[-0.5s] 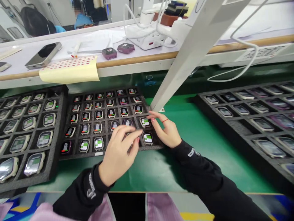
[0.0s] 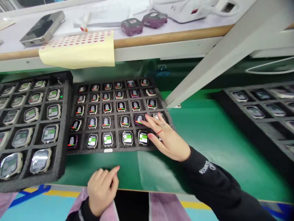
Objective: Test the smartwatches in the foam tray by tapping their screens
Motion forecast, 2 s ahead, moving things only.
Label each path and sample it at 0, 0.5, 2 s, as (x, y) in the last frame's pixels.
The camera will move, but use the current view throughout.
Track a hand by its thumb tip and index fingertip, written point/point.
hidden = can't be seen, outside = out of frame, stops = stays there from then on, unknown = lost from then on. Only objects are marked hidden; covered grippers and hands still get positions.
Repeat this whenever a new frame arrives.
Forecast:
left hand: (111, 172)/(117, 168) (115, 175)/(120, 170) (113, 178)/(120, 176)
right hand: (148, 134)/(145, 116) (138, 123)/(137, 111) (93, 136)/(81, 120)

